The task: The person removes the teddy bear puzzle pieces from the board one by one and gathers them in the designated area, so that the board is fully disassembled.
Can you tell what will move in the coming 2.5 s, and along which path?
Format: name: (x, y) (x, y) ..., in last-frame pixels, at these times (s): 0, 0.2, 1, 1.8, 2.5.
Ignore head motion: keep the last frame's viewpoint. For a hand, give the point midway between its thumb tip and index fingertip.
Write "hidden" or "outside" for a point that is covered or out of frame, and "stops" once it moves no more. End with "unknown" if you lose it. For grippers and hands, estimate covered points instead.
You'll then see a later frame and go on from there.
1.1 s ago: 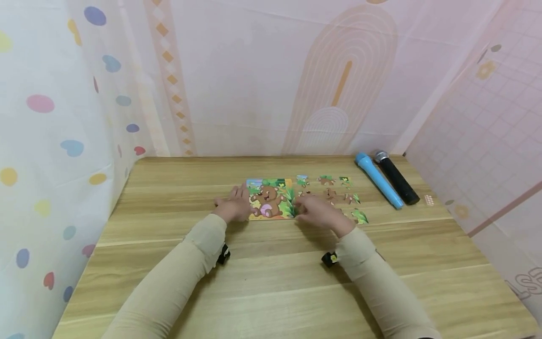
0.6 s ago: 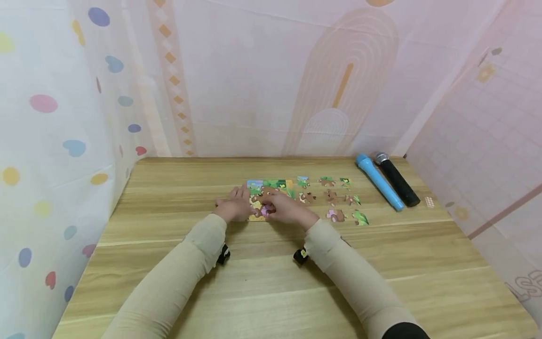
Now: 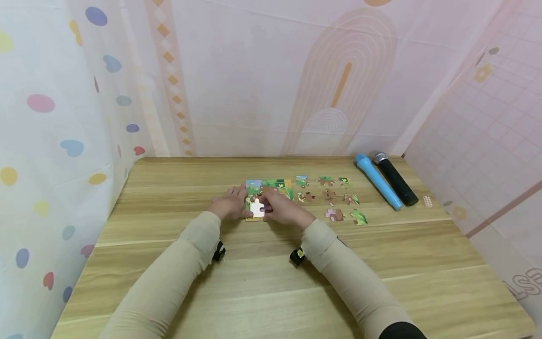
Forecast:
yellow and brown corner puzzle piece: (257, 208) (258, 207) (271, 207) (308, 213) (309, 213)
right hand: (248, 209) (248, 208) (262, 207) (298, 213) (298, 214)

